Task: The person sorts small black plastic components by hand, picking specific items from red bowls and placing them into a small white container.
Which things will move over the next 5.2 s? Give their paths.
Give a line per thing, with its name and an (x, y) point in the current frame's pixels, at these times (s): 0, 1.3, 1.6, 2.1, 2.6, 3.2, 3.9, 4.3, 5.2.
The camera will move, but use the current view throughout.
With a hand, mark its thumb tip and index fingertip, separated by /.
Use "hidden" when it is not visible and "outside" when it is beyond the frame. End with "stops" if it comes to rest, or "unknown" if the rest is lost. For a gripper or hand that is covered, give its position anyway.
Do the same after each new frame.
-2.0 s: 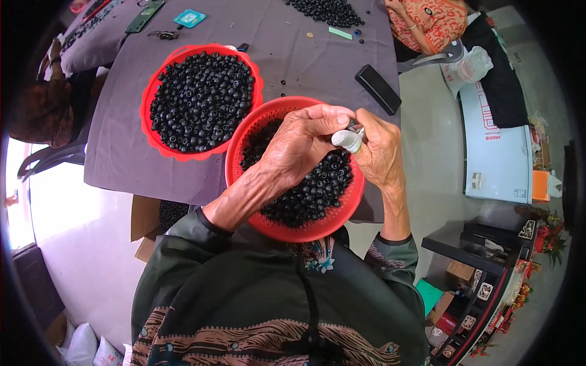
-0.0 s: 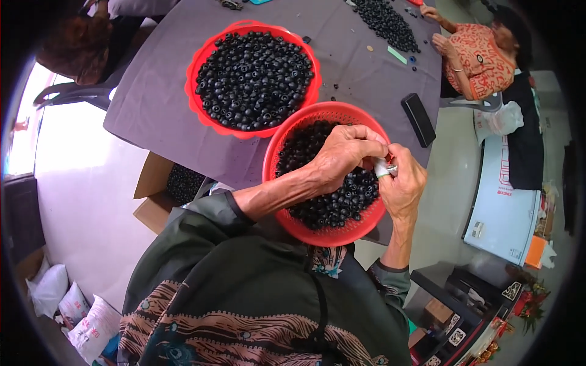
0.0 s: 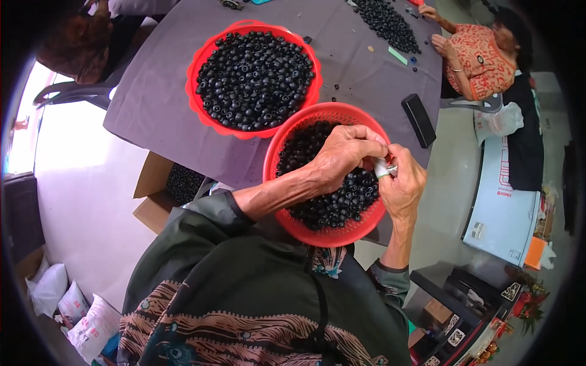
small metal trimming knife: (392, 169) (406, 153) (406, 155) (402, 156) (411, 167) (400, 171) (407, 165) stops
left hand: (383, 149)/(383, 147) (389, 136)/(398, 140) (389, 138)/(399, 140) (389, 140)/(399, 143) (387, 139)/(395, 141) (383, 150)/(387, 147) (382, 148)/(394, 140) (388, 150)/(398, 146) (389, 150)/(399, 149)
right hand: (382, 155)/(390, 148) (378, 156)/(406, 159) (380, 158)/(404, 159) (386, 160)/(402, 159) (383, 153)/(401, 151) (383, 156)/(395, 154) (379, 165)/(397, 162) (382, 168)/(408, 167) (385, 166)/(403, 163)

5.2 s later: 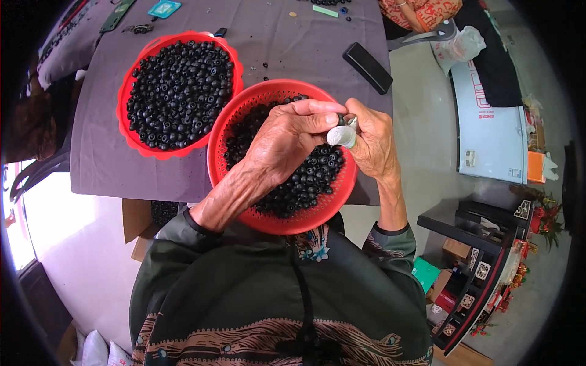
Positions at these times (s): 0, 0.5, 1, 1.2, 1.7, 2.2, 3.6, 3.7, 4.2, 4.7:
small metal trimming knife: (353, 123) (361, 126) (353, 136) (346, 135) (332, 133) (329, 135) (374, 132) (373, 133) (357, 129) (354, 132)
left hand: (327, 114)/(340, 108) (332, 116)/(346, 109) (331, 117)/(334, 112) (330, 119)/(330, 113) (315, 121)/(319, 114) (311, 124)/(317, 115) (324, 122)/(337, 118) (323, 120)/(335, 116) (332, 122)/(341, 116) (330, 122)/(340, 116)
right hand: (326, 134)/(352, 121) (329, 140)/(356, 126) (330, 126)/(340, 116) (329, 125)/(336, 115) (320, 125)/(329, 122) (323, 127)/(328, 124) (339, 141)/(360, 132) (335, 147)/(360, 135) (319, 150)/(358, 132) (321, 146)/(348, 129)

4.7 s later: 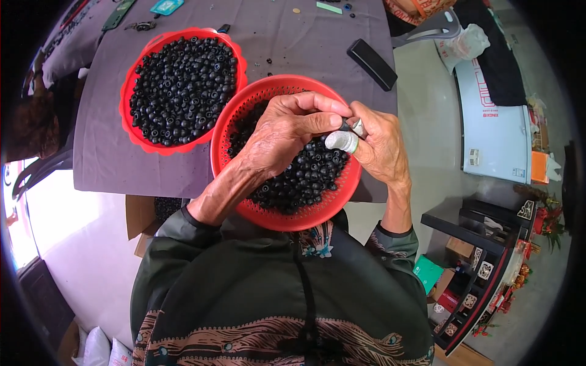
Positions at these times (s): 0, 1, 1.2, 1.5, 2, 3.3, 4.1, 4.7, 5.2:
small metal trimming knife: (358, 127) (359, 133) (349, 134) (343, 131) (359, 117) (350, 120) (361, 121) (345, 128) (345, 125)
black plastic bead: hidden hidden hidden hidden (319, 108) (338, 118) (329, 114) (328, 117) hidden
left hand: (334, 117)/(343, 111) (336, 114)/(338, 113) (332, 115)/(332, 113) (324, 114)/(325, 111) (306, 103)/(322, 98) (328, 111)/(338, 108) (320, 109)/(332, 104) (319, 111)/(325, 112) (195, 89)/(181, 67)
right hand: (324, 141)/(352, 124) (337, 124)/(346, 111) (337, 126)/(340, 112) (330, 122)/(333, 108) (331, 120)/(339, 109) (320, 136)/(352, 120) (319, 136)/(347, 121) (326, 122)/(335, 114) (320, 126)/(333, 115)

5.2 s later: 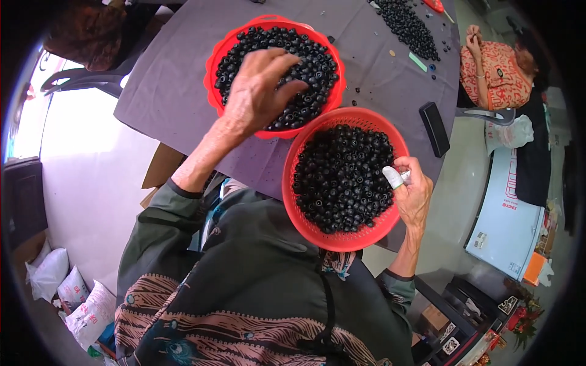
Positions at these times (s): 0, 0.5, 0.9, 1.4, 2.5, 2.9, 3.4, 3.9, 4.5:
small metal trimming knife: (405, 177) (398, 177) (395, 182) (395, 183) (384, 187) (388, 205) (385, 206) (395, 191) (418, 147)
handful of black plastic beads: hidden hidden hidden hidden (287, 63) (282, 59) (277, 56) (282, 66) (363, 130)
left hand: (298, 85)/(295, 59) (309, 87)/(303, 60) (307, 84)/(303, 63) (305, 83)/(300, 68) (299, 48)/(297, 52) (279, 35)/(290, 42) (273, 36)/(287, 38) (274, 43)/(287, 43) (377, 100)/(389, 114)
right hand: (385, 169)/(398, 164) (378, 173)/(390, 169) (377, 177)/(389, 174) (380, 180)/(390, 177) (377, 186)/(377, 174) (375, 200)/(379, 187) (370, 201)/(374, 190) (377, 185)/(382, 177) (397, 139)/(404, 125)

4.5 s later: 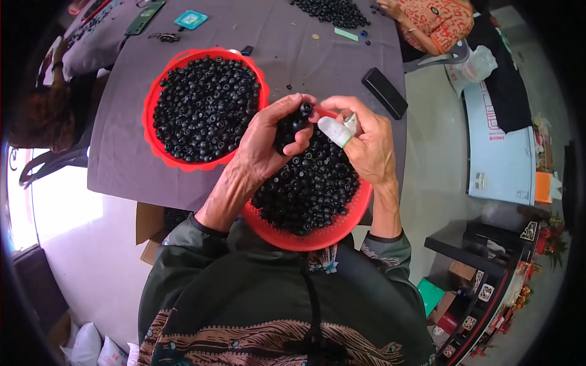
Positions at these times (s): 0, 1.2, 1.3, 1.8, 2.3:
small metal trimming knife: (351, 124) (359, 135) (362, 137) (366, 141) (363, 147)
handful of black plastic beads: (290, 129) (308, 145) (310, 146) (312, 151) (314, 155)
black plastic bead: (306, 109) (335, 126) (337, 127) (342, 131) (344, 135)
left hand: (293, 95)/(311, 102) (323, 117)/(329, 126) (324, 119)/(331, 126) (328, 125)/(333, 127) (334, 132)/(340, 135)
right hand: (325, 125)/(328, 107) (331, 136)/(337, 117) (334, 137)/(341, 119) (339, 138)/(343, 124) (340, 144)/(343, 123)

